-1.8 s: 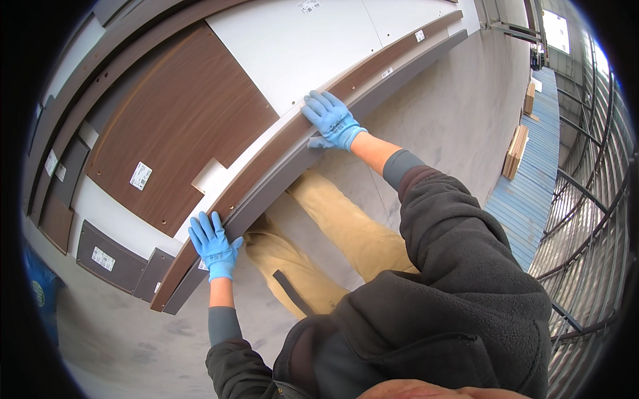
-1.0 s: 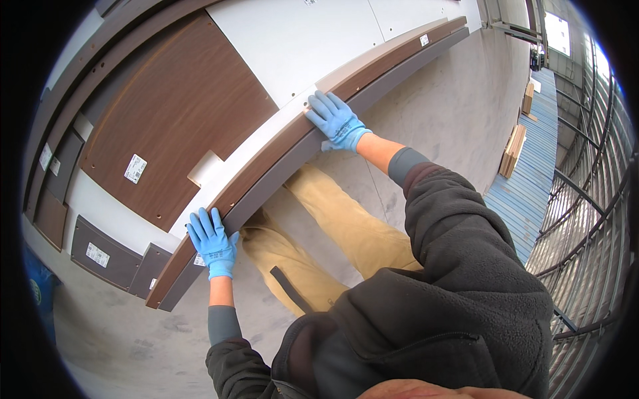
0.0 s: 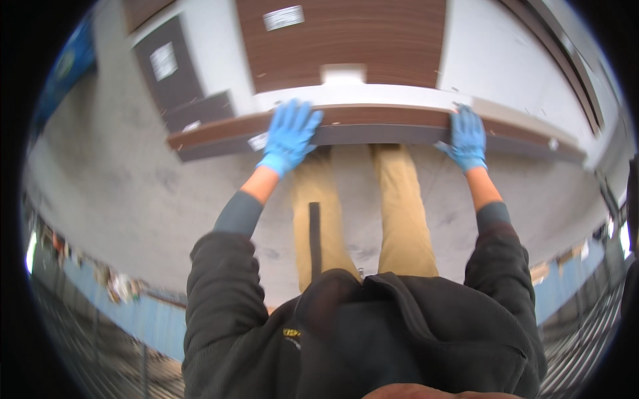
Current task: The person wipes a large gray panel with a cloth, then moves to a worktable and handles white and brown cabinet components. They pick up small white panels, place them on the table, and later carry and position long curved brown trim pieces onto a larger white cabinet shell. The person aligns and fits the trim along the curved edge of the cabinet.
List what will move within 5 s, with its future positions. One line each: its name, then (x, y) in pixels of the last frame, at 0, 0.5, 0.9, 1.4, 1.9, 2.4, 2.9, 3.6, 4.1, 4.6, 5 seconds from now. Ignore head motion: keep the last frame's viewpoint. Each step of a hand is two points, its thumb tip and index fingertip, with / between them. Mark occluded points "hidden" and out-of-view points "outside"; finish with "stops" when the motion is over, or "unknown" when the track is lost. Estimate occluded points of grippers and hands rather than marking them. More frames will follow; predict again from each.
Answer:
long brown wood-grain trim strip: (374, 116) (373, 109) (357, 110) (358, 110) (355, 110) (359, 109) (346, 105) (370, 117) stops
long brown wood-grain trim strip: (534, 28) (534, 28) (534, 28) (534, 28) (534, 28) (534, 28) (534, 28) (534, 28) outside outside (359, 54)
left hand: (311, 146)/(320, 112) (290, 127)/(269, 97) (174, 142)/(171, 135) (180, 145)/(178, 133) (180, 144)/(182, 139) (181, 143)/(183, 137) (186, 145)/(183, 134) (182, 141)/(165, 142) (233, 108)/(211, 96) (250, 46)/(227, 23) (275, 56)/(255, 28)
right hand: (441, 143)/(454, 109) (441, 147)/(452, 108) (414, 147)/(417, 106) (416, 142)/(417, 103) (416, 143)/(416, 103) (409, 141)/(415, 102) (399, 140)/(393, 104) (381, 63)/(382, 34) outside (421, 3)/outside (423, 70)/(422, 42)

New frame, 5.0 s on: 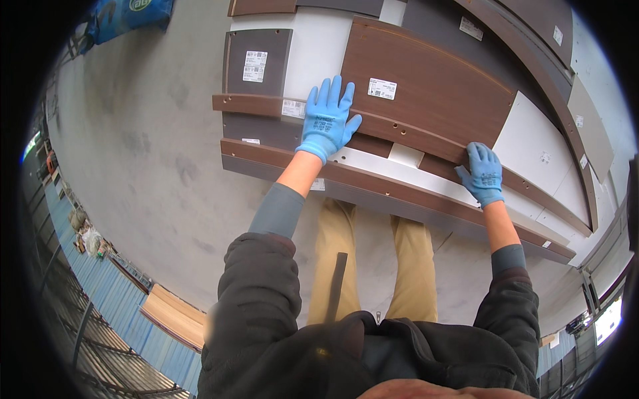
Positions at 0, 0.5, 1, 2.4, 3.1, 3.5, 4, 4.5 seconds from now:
long brown wood-grain trim strip: (419, 138) (415, 156) (414, 169) (423, 178) (422, 180) (410, 177) stops
long brown wood-grain trim strip: (502, 32) (502, 32) (502, 32) (502, 32) (502, 32) (502, 32) (489, 14) (455, 87)
left hand: (358, 116)/(352, 82) (358, 137)/(354, 105) (359, 150)/(354, 118) (347, 154)/(342, 124) (343, 154)/(339, 124) (342, 156)/(338, 126) (347, 161)/(343, 130) (356, 142)/(343, 109)
right hand: (463, 168)/(472, 145) (477, 187)/(486, 167) (473, 197)/(482, 178) (484, 202)/(499, 194) (480, 205)/(497, 196) (482, 198)/(499, 187) (518, 71)/(534, 51) (489, 116)/(492, 96)

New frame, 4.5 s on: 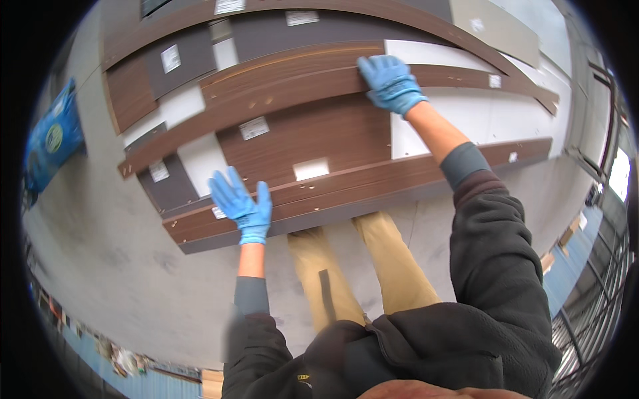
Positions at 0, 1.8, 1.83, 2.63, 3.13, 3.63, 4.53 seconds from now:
long brown wood-grain trim strip: (305, 89) (330, 152) (335, 150) (326, 160) (329, 161) (345, 160) (328, 160)
left hand: (263, 183)/(233, 165) (291, 173)/(278, 145) (291, 172)/(278, 144) (299, 172)/(283, 146) (300, 176)/(286, 149) (293, 177)/(278, 151) (290, 179)/(278, 153)
right hand: (373, 82)/(364, 63) (382, 150)/(381, 127) (379, 146)/(383, 124) (405, 138)/(411, 131) (405, 142)/(412, 135) (422, 162)/(442, 150) (422, 92)/(445, 76)

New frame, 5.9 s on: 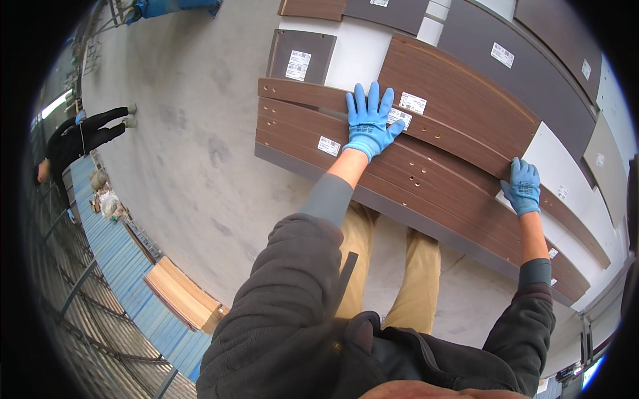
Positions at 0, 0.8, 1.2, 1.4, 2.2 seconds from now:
long brown wood-grain trim strip: (446, 138) (447, 153) (501, 181) (510, 190) (444, 168)
right hand: (506, 182)/(516, 159) (499, 192)/(512, 172) (492, 192)/(506, 178) stops

